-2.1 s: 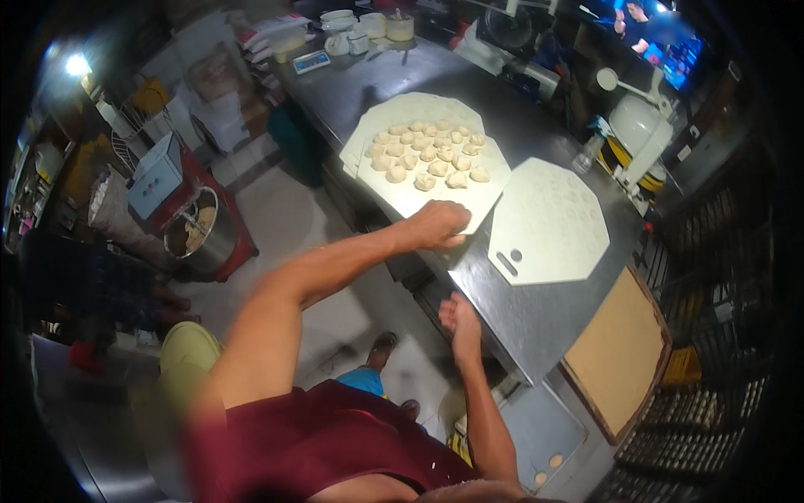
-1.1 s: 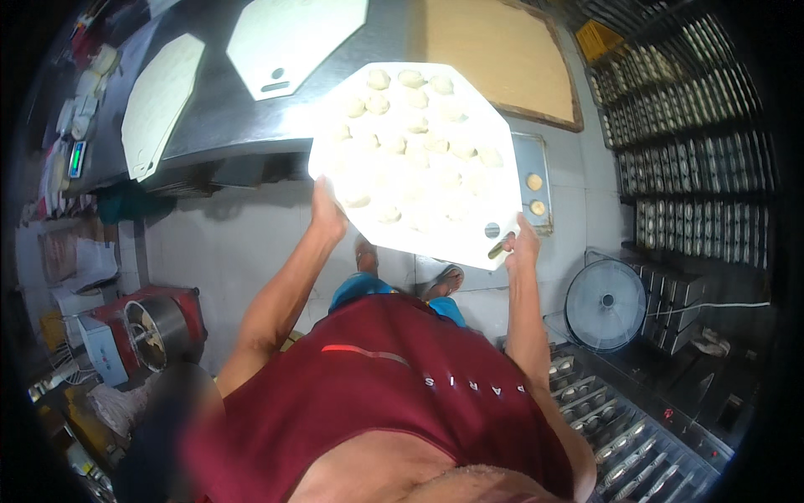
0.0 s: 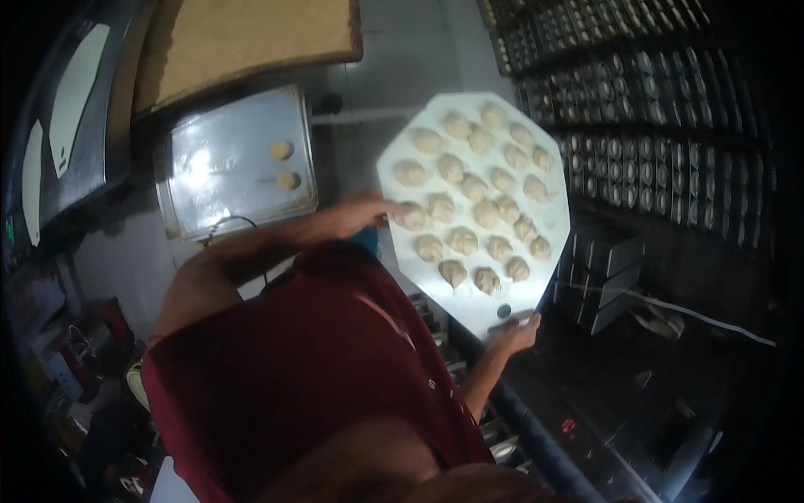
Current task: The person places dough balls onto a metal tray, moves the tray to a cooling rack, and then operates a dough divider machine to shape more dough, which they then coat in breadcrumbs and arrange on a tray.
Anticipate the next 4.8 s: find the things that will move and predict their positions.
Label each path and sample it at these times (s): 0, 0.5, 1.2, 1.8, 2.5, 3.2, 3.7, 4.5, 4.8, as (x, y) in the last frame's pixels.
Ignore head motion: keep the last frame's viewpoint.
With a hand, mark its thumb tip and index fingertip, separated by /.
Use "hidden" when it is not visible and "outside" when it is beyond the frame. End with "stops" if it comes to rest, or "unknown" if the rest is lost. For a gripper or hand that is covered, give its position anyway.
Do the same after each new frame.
white octagonal dough plate: (475, 207) (487, 196) (464, 168) (459, 167) (463, 162) (383, 145) (364, 141) (357, 136) (357, 160)
batch of dough balls: (475, 197) (485, 189) (454, 158) (447, 157) (447, 153) (358, 154) hidden hidden hidden
left hand: (404, 208)/(411, 204) (413, 223)/(417, 222) (411, 244)/(418, 236) (427, 241)/(430, 231) (427, 219)/(420, 205) (377, 206)/(367, 197) (337, 174)/(335, 173) (326, 156)/(332, 155) (342, 190)/(342, 187)
right hand: (537, 316)/(526, 310) (561, 280)/(551, 277) (588, 180)/(578, 177) (579, 126)/(564, 121) (565, 102)/(551, 107) (461, 93)/(451, 89) (398, 86)/(390, 84) (402, 79)/(393, 82) (418, 82)/(411, 80)

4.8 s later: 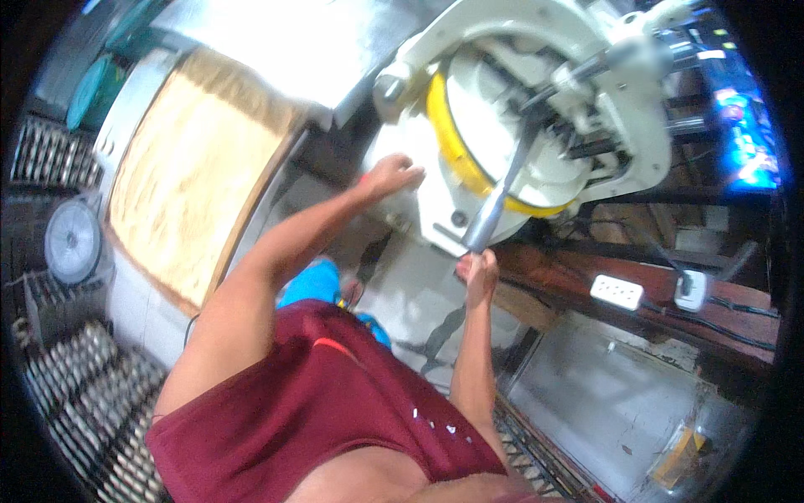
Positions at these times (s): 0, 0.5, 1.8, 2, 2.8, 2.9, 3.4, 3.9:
long chrome press lever: hidden hidden hidden (653, 481) (571, 342) (567, 322) (544, 306) (476, 213)
short grey-handled cutting lever: (500, 191) (500, 191) (500, 200) (510, 187) (518, 201) (525, 201) stops
left hand: (424, 169)/(412, 173) (572, 24)/outside (548, 193)/(544, 169) (490, 272)/(499, 246) (519, 321)/(544, 297) (504, 308)/(527, 283) (374, 204)/(368, 194) (347, 196)/(349, 185)

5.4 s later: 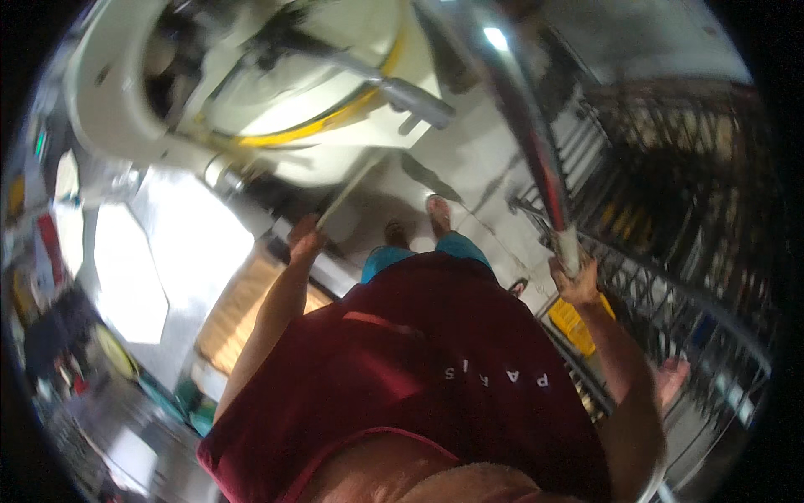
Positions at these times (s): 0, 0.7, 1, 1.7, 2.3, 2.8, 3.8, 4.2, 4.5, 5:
long chrome press lever: (525, 119) (601, 17) (600, 16) (601, 21) (601, 24) (600, 18) outside (589, 12) (567, 7) (492, 38)
left hand: (322, 232)/(317, 221) (326, 229)/(322, 214) (328, 226)/(323, 211) (329, 227)/(321, 212) (325, 229)/(317, 217) (327, 224)/(318, 211) (331, 218)/(324, 215) (315, 201)/(311, 208) (301, 204)/(302, 211) (328, 158)/(319, 162)
right hand: (553, 263)/(558, 246) (569, 244)/(571, 233) (567, 240)/(570, 229) (569, 241)/(573, 229) (564, 241)/(569, 222) (566, 244)/(570, 230) (566, 212)/(564, 200) (570, 240)/(569, 223) (562, 247)/(562, 230) (547, 237)/(548, 221)

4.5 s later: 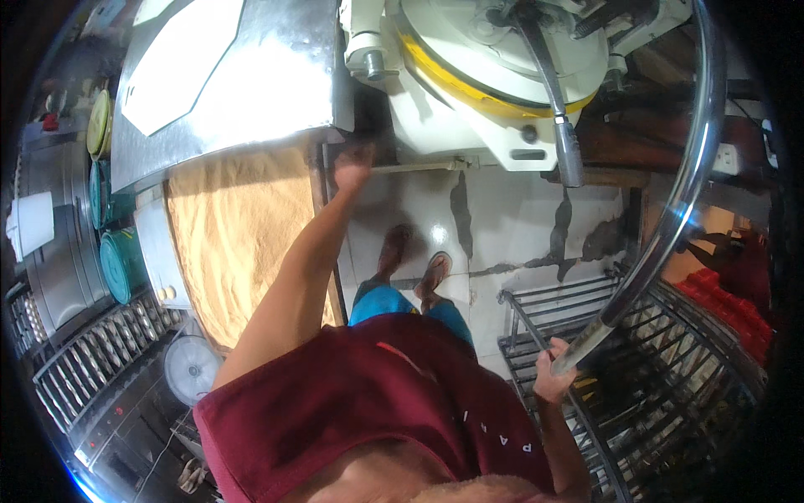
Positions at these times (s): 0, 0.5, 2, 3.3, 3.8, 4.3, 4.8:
white octagonal dough plate: (500, 126) (500, 126) (500, 126) (519, 178) (504, 271) (275, 226) (196, 147)
batch of dough balls: hidden hidden hidden (512, 154) (498, 259) (269, 209) (191, 138)
long chrome press lever: (688, 195) (657, 238) hidden hidden hidden hidden hidden
lever with red ball knob: (389, 167) hidden (422, 160) stops
left hand: (371, 144)/(363, 151) (439, 130)/(424, 127) (333, 84)/(318, 68) (383, 167)/(405, 167) (397, 274)/(417, 258) (209, 265)/(216, 232) (227, 193)/(241, 182)
right hand: (542, 355)/(551, 343) (541, 338)/(550, 327) unknown

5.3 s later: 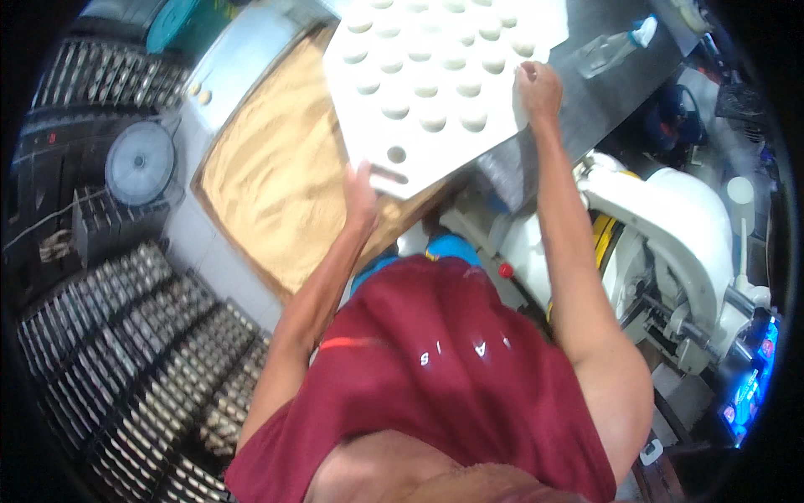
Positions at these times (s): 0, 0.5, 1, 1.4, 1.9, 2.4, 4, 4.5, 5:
white octagonal dough plate: (427, 78) (449, 47) (459, 37) (462, 27) (439, 47) stops
batch of dough balls: (433, 60) (452, 26) (460, 19) (466, 12) (454, 28) stops
clear spray bottle with blue nozzle: (613, 49) (613, 49) (613, 49) (604, 38) (576, 83) (491, 143) (563, 64) (579, 116) (542, 150)
left hand: (360, 163)/(369, 158) (365, 141)/(373, 136) (368, 134)/(376, 133) (379, 110)/(384, 108) (357, 130)/(367, 129) (278, 241)/(283, 236) (299, 238)/(301, 234) (298, 230)/(300, 226) (294, 241)/(296, 236)

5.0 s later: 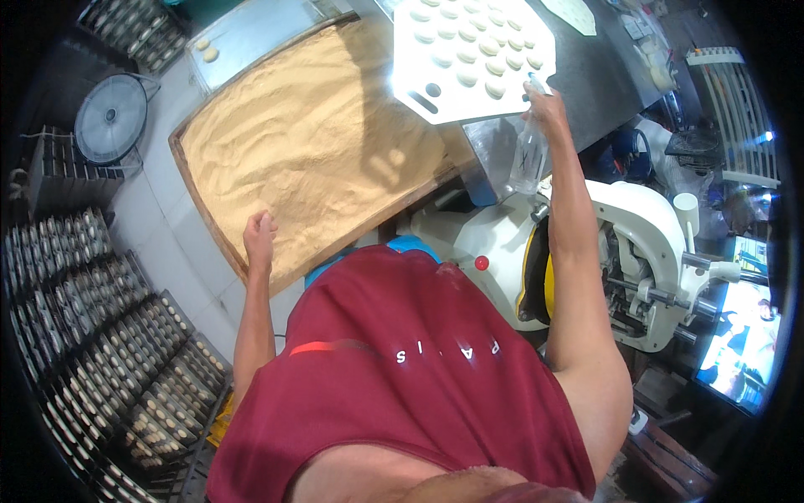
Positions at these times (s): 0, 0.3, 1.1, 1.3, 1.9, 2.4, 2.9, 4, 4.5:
white octagonal dough plate: (470, 50) (470, 50) (470, 50) (470, 50) (470, 50) (469, 58) (448, 68) (287, 129) (358, 108)
batch of dough balls: (477, 43) (477, 43) (477, 43) (477, 43) (477, 43) (479, 46) (454, 54) hidden (238, 152)
clear spray bottle with blue nozzle: (530, 145) (529, 144) (504, 152) (518, 161) (559, 125) (592, 107) (587, 103) stops
left hand: (266, 214)/(267, 212) (267, 215)/(268, 213) (276, 208)/(278, 206) (276, 203)/(278, 202) (329, 163)/(330, 161) (403, 90)/(407, 99) (421, 122)/(431, 134) (229, 180)/(218, 188) (280, 134)/(268, 148)
right hand: (524, 81)/(526, 91) (524, 83)/(527, 94) (483, 94)/(495, 97) (502, 102)/(509, 109) (578, 78)/(576, 85) (607, 90)/(617, 102) (438, 148)/(438, 133) (422, 69)/(420, 81) (472, 52)/(478, 72)

